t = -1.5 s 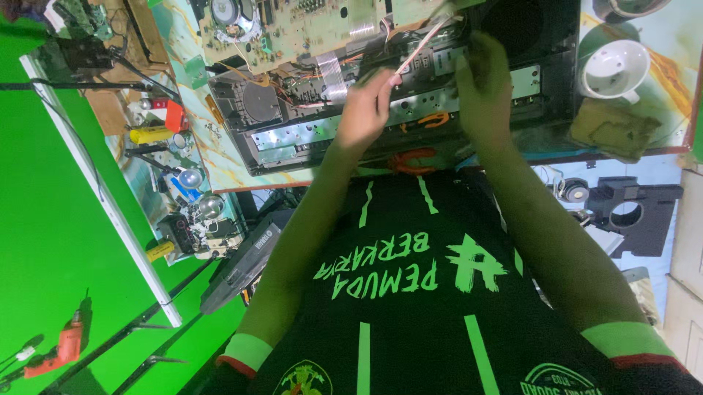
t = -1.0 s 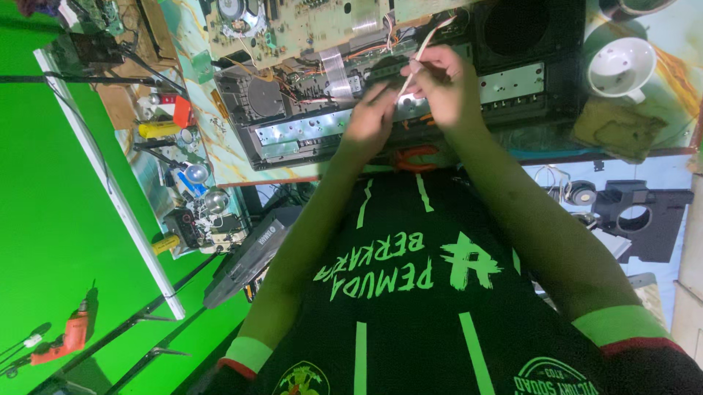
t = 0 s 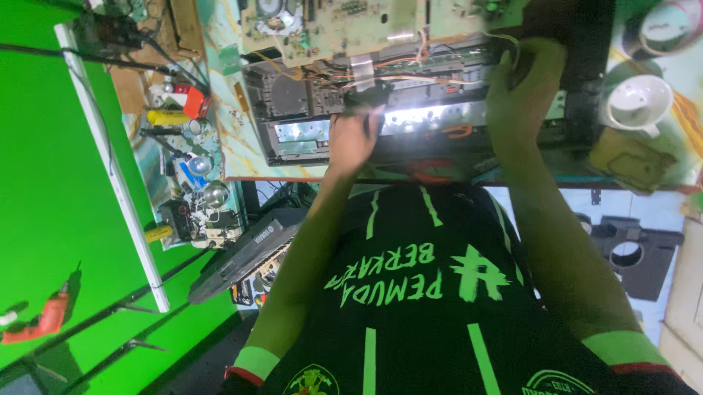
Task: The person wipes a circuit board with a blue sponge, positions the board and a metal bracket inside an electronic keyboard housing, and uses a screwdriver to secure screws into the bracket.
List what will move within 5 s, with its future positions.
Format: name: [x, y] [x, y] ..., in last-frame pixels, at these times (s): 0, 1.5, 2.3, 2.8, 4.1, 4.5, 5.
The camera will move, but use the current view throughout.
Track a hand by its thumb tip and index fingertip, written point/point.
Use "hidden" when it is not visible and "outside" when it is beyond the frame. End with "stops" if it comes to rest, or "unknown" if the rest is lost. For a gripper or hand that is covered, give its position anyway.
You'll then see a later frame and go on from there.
white ribbon cable: [510, 42] outside stops
left hand: [377, 115]/[376, 109] [393, 93]/[391, 79] [393, 138]/[391, 145] [419, 138]/[418, 144] [469, 118]/[464, 117] [456, 143]/[448, 130] [445, 131]/[443, 118]
right hand: [504, 64]/[522, 48] [489, 71]/[487, 71] [508, 127]/[512, 130] [520, 142]/[520, 114] [540, 112]/[532, 103] [524, 115]/[515, 103] [479, 113]/[487, 93]

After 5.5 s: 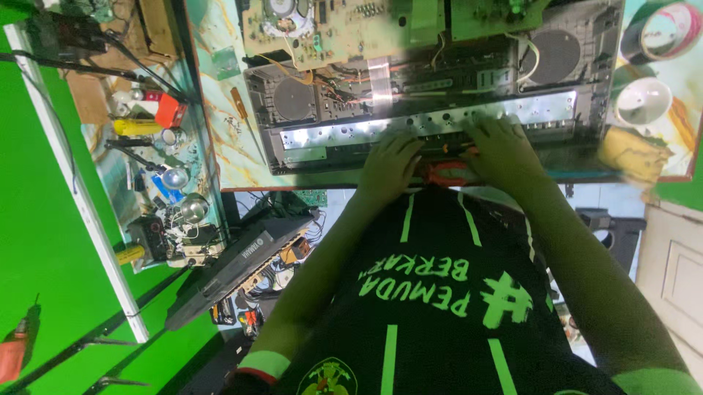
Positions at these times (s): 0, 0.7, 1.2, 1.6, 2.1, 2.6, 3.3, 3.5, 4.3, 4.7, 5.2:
orange and black screwdriver: [448, 148] [530, 119] [524, 136] [529, 138] [545, 162] [581, 115] [513, 117] [500, 118] [490, 132] [478, 100] [462, 54]
left hand: [418, 160]/[420, 142] [411, 152]/[413, 142] [418, 155]/[422, 143] [402, 145]/[402, 139] [413, 145]/[411, 150] [437, 134]/[437, 128] [447, 97]/[445, 78] [453, 104]/[450, 83] [444, 108]/[440, 82] [442, 105]/[441, 80] [470, 58]/[470, 36]
right hand: [465, 158]/[465, 125] [534, 115]/[551, 106] [483, 139]/[478, 138] [485, 138]/[479, 135] [471, 151]/[462, 148] [476, 131]/[468, 131] [469, 78]/[467, 72] [469, 82]/[462, 73] [463, 93]/[458, 84] [476, 80]/[478, 72] [454, 71]/[459, 60]

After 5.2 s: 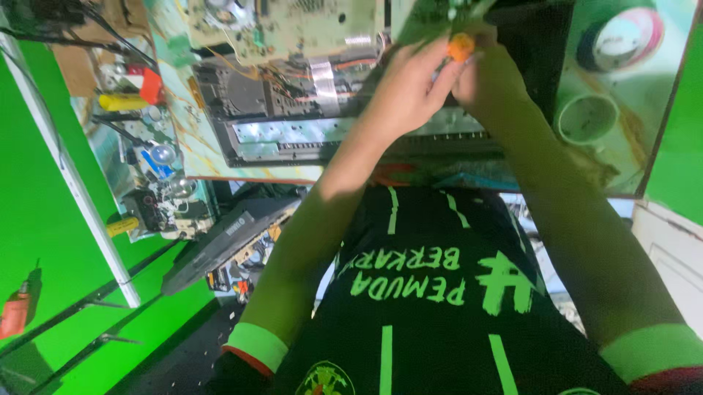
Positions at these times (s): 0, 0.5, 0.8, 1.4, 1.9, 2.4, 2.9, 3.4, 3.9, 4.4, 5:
orange and black screwdriver: [460, 48] [506, 26] [456, 38] [449, 33] [472, 18] [455, 40] [463, 30] [459, 13] [482, 11] [488, 4] [474, 14]
left hand: [466, 59]/[469, 34] [478, 51]/[487, 29] [462, 54]/[467, 59] [458, 63]/[458, 66] [458, 49]/[470, 25] [445, 53]/[455, 33] [460, 44]/[462, 10] [452, 39]/[460, 6] [459, 33]/[467, 13] [471, 45]/[475, 20] [460, 37]/[476, 14]
right hand: [453, 62]/[459, 50] [488, 19]/[513, 18] [450, 51]/[466, 39] [461, 51]/[464, 36] [483, 31]/[487, 15] [459, 66]/outside [468, 47]/[474, 2] [451, 36]/outside [469, 15]/outside [476, 21]/outside [464, 37]/outside

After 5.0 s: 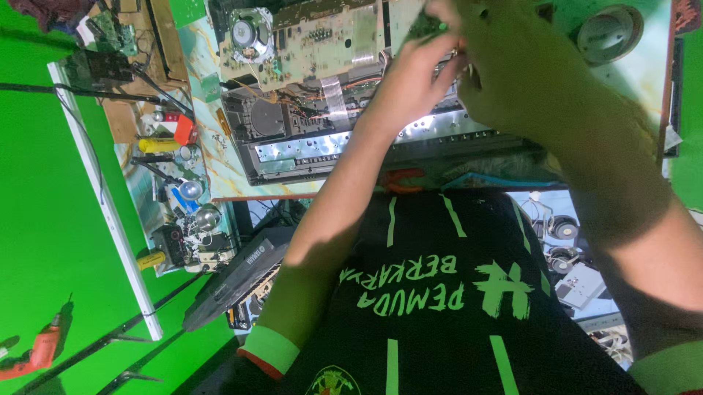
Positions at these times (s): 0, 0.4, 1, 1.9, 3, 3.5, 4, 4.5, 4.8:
orange and black screwdriver: [459, 42] [460, 41] [481, 35] [510, 26] [546, 93] [548, 107] [537, 116] [568, 118] [573, 81]
left hand: [451, 63]/[462, 42] [450, 64]/[462, 40] [454, 62]/[467, 56] [494, 49]/[491, 40] [439, 85]/[454, 59] [439, 89]/[454, 65] [450, 95]/[454, 85] [446, 85]/[440, 73] [411, 101]/[422, 122]
right hand: [451, 61]/[471, 22] [461, 63]/[473, 23] [473, 57]/[456, 4] [487, 69]/[503, 50] [485, 73]/[484, 71] [484, 82]/[483, 73] [483, 85]/[482, 74] [493, 81]/[491, 73] [468, 121]/[469, 125]

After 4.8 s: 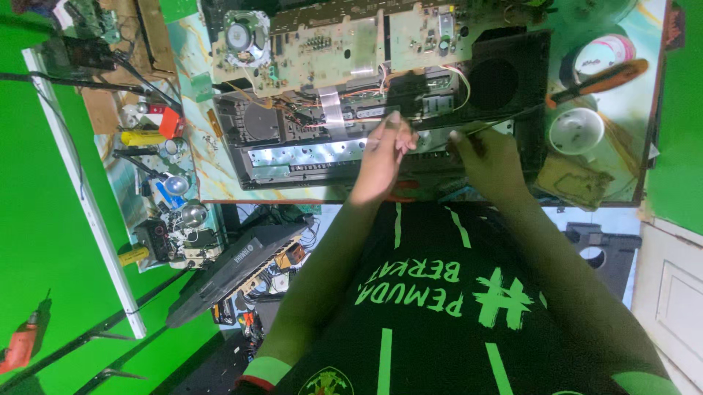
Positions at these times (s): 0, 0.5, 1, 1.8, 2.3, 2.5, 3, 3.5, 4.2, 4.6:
orange and black screwdriver: [551, 102] [453, 119] [413, 157] [485, 143] [545, 139] [540, 132] [531, 138] [522, 140] [516, 143] [522, 141]
white mug: [576, 132] [576, 132] [576, 132] [576, 132] [576, 132] [576, 132] [588, 154] [603, 147] [609, 142] [600, 146]
left hand: [398, 114]/[408, 135] [431, 158]/[437, 161] [414, 186]/[416, 192] [492, 179]/[488, 187] [558, 172]/[553, 176] [556, 164]/[545, 169] [546, 162]/[543, 169] [540, 163]/[535, 173] [534, 165]/[527, 173] [544, 170]/[534, 173]
right hand: [453, 136]/[454, 139] [409, 183]/[411, 175] [422, 203]/[425, 187] [496, 192]/[497, 183] [591, 168]/[593, 157] [620, 158]/[627, 153] [597, 169]/[596, 182] [605, 162]/[606, 166] [604, 148]/[614, 154] [605, 144]/[624, 134]

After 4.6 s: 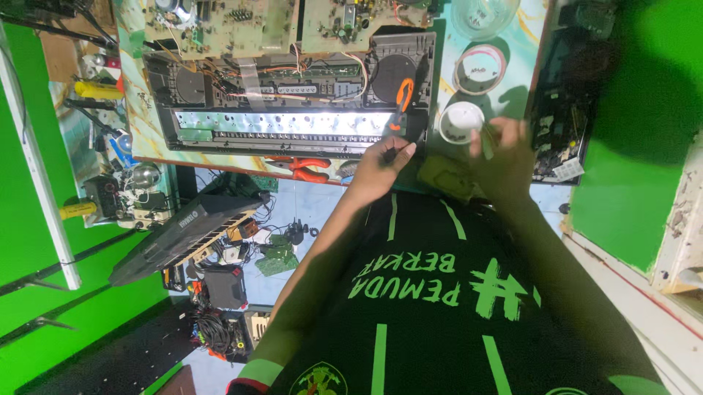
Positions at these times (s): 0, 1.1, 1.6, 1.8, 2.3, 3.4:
orange and black screwdriver: [398, 118] [392, 110] [346, 139] [321, 158] [249, 232] [274, 254]
left hand: [412, 148]/[408, 152] [380, 135]/[393, 158] [348, 161]/[343, 153] [326, 176]/[331, 185] [260, 244]/[269, 253] [284, 263]/[292, 265]
right hand: [471, 132]/[490, 126] [398, 155]/[398, 150] [375, 151]/[375, 141] [350, 164]/[351, 159] [282, 234]/[283, 224] [297, 267]/[305, 258]

